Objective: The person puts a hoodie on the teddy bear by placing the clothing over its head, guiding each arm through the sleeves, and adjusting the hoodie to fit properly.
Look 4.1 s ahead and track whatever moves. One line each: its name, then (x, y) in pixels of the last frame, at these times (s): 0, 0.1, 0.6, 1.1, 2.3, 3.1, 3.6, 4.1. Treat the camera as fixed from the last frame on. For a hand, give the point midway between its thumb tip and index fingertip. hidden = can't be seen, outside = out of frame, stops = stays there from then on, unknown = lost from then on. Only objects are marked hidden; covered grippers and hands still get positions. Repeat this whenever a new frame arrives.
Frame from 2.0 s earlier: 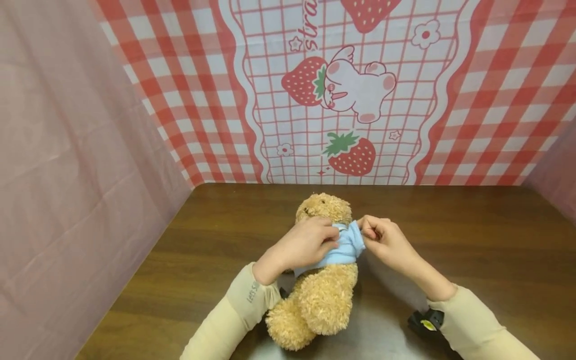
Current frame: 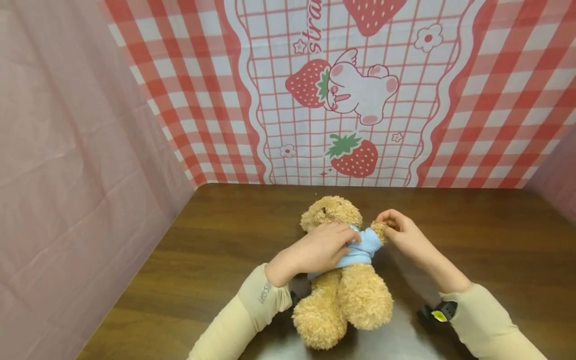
tan teddy bear: (340, 270) (343, 271) (340, 271) (351, 267) (355, 251) (357, 248) (355, 243) (349, 246)
light blue hoodie: (355, 252) (353, 253) (338, 250) (349, 247) (352, 233) (354, 228) (342, 227) (341, 227)
left hand: (358, 247) (356, 248) (320, 264) (332, 265) (338, 251) (340, 246) (338, 252) (331, 252)
right hand: (383, 225) (387, 231) (387, 232) (398, 240) (376, 247) (380, 241) unknown

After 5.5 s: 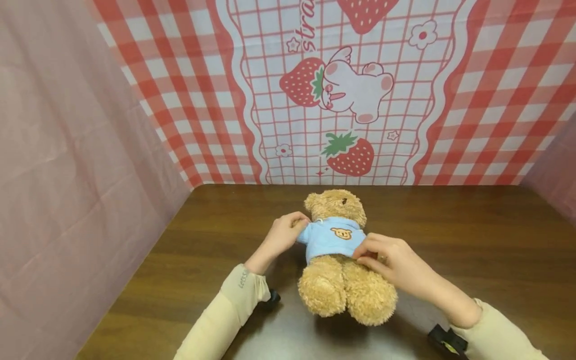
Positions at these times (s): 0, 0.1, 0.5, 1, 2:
left hand: (314, 221) (312, 223) (315, 227) (323, 230) unknown
right hand: (362, 255) (366, 252) (370, 259) (360, 233) unknown

